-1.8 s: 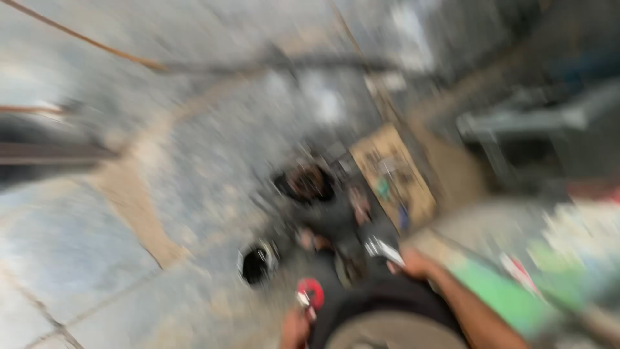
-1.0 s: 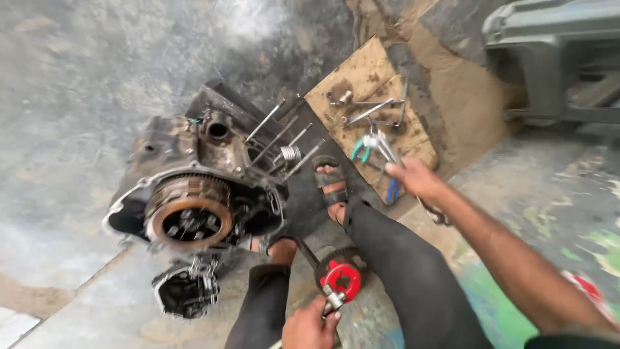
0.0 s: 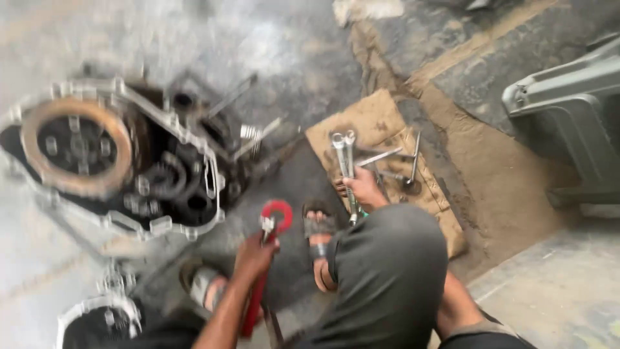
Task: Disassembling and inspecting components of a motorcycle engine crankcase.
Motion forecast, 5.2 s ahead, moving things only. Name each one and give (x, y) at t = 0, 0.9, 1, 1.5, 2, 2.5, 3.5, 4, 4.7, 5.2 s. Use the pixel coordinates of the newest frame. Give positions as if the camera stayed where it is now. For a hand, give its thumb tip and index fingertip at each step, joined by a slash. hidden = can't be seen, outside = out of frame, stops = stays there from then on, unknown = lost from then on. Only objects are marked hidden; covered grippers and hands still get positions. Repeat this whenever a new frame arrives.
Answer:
red ring-headed holder tool: (262, 269) outside stops
bunch of steel ring spanners: (349, 179) (335, 212) (333, 216) (288, 243) stops
long silver socket wrench bar: (263, 238) (253, 230) (248, 230) (189, 294) (189, 294) (189, 294) (189, 294) (201, 286) outside hidden
small steel socket: hidden hidden hidden hidden (271, 195) (315, 204) (338, 218) hidden hidden (168, 303)
left hand: (279, 238)/(274, 231) (272, 210)/(268, 206) (268, 211)/(263, 207) (292, 213)/(285, 212) (278, 204)/(270, 193) (318, 204)/(315, 199) (339, 228)/(337, 214) (277, 213)/(267, 213) (257, 228)/(255, 227) (220, 320)/(218, 307)
right hand: (344, 177)/(339, 170) (358, 204)/(361, 198) (358, 204)/(364, 196) (360, 201)/(364, 195) (358, 206)/(361, 198) (345, 208)/(345, 198) (346, 222)/(341, 207) (369, 222)/(368, 216) (443, 185)/(439, 174) (176, 326)/(174, 280)

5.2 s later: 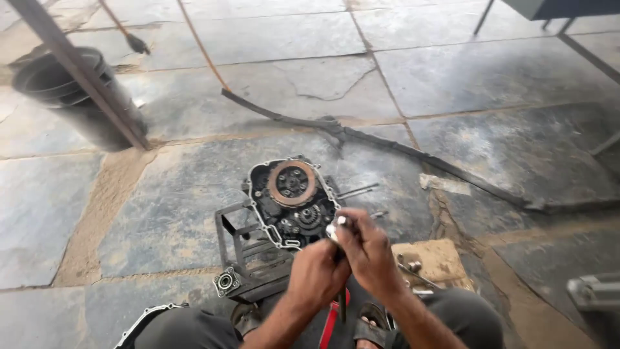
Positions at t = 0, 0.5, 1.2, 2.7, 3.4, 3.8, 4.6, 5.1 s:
long silver socket wrench bar: (341, 267) (295, 205) (319, 227) (303, 227) (310, 241) (320, 233) (264, 235) (235, 219)
small steel socket: (332, 231) (314, 243) (326, 231) (318, 246) hidden hidden (310, 228) (303, 233)
left hand: (350, 255)/(345, 255) (332, 242)/(327, 233) (324, 242)/(327, 216) (325, 242)/(319, 224) (328, 233)/(325, 224) (326, 233)/(324, 224) (323, 223)/(320, 224) (265, 212)/(267, 210)
right hand: (340, 235)/(342, 219) (353, 216)/(355, 208) (337, 223)/(329, 221) (335, 244)/(324, 224) (345, 237)/(327, 243) (339, 234)/(329, 223) (330, 249)/(328, 227) (311, 225)/(314, 219)

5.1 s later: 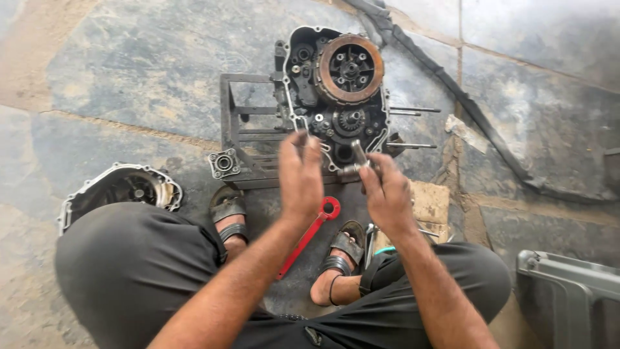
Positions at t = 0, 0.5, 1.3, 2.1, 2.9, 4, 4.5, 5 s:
long silver socket wrench bar: (371, 179) (356, 132) (389, 160) (375, 153) (405, 151) hidden (396, 141) (400, 158)
small steel socket: (348, 174) (338, 131) hidden hidden hidden hidden hidden hidden
left hand: (316, 139)/(308, 132) (264, 103)/(277, 103) (335, 146)/(330, 117) (354, 144)/(351, 120) (390, 153)/(369, 139) unknown
right hand: (363, 167)/(363, 159) (345, 126)/(356, 118) (334, 146)/(330, 112) (395, 173)/(391, 153) (415, 162)/(417, 146) (487, 260)/(483, 262) (434, 348)/(431, 340) unknown

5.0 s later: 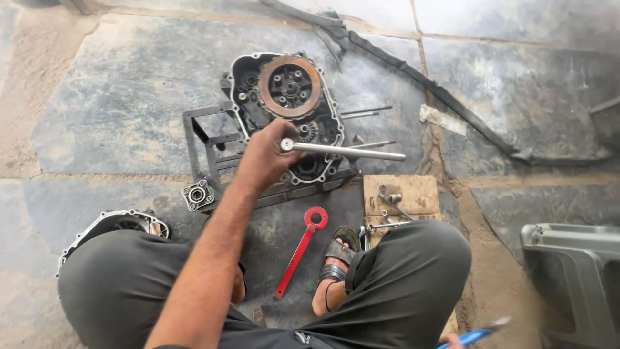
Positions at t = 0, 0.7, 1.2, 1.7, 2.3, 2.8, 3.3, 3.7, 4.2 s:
long silver socket wrench bar: (343, 150) (326, 148) (323, 154) (327, 152) (325, 154) (351, 152) (343, 153) (348, 150) (343, 144)
blue-handled pliers: hidden (272, 188) (259, 197) (283, 183) (301, 183) hidden hidden hidden (403, 314)
left hand: (302, 152)/(292, 134) (285, 150)/(270, 113) (289, 155)/(269, 109) (292, 157)/(271, 108) (291, 156)/(271, 109) (298, 152)/(290, 137) (297, 154)/(286, 147) (300, 150)/(287, 144) (300, 147)/(286, 144)

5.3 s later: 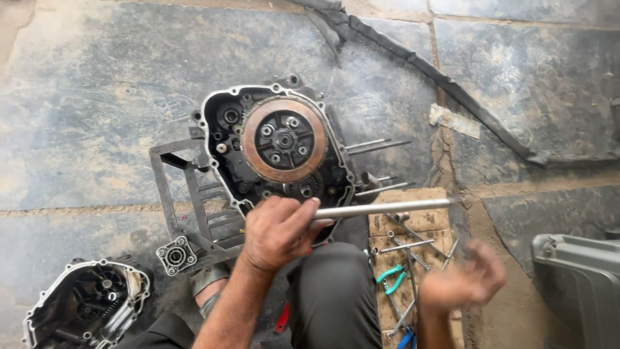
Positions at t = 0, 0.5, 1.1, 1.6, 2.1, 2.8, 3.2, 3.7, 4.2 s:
long silver socket wrench bar: (373, 208) (369, 210) (354, 205) (351, 225) (352, 249) (357, 257) (327, 247) (311, 226) (286, 215)
small steel socket: hidden hidden hidden hidden hidden (287, 231) (293, 216) (289, 213) hidden
left hand: (329, 218)/(315, 198) (325, 223)/(309, 206) (313, 219)/(296, 208) (299, 231)/(267, 214) (206, 205)/(216, 209) (218, 176)/(202, 155) (223, 154)/(205, 156) (270, 155)/(244, 129) (300, 158)/(266, 93)
right hand: (477, 276)/(476, 239) (513, 284)/(506, 243) (438, 203)/(419, 174) (307, 234)/(297, 209) (298, 257)/(282, 227) (293, 245)/(294, 224) (299, 224)/(308, 213) (296, 218)/(304, 209) (271, 210)/(277, 204)

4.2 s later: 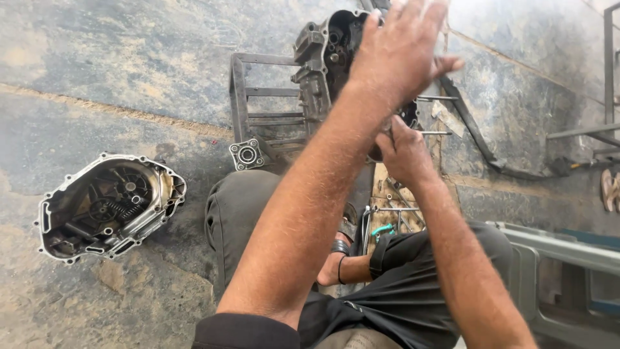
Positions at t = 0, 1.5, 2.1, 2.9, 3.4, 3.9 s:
long silver socket wrench bar: (392, 136) (454, 197) (453, 133) (461, 74) (458, 96) (500, 111)
left hand: (454, 70)/(435, 4) (437, 103)/(436, 60) (431, 104)/(428, 62) (445, 121)/(424, 76) (414, 140)/(419, 91) (440, 139)/(465, 74)
right hand: (379, 130)/(380, 127) (526, 221)/(500, 203) (536, 95)/(515, 90) (482, 29)/(480, 14) (484, 65)/(478, 60) (534, 91)/(533, 87)

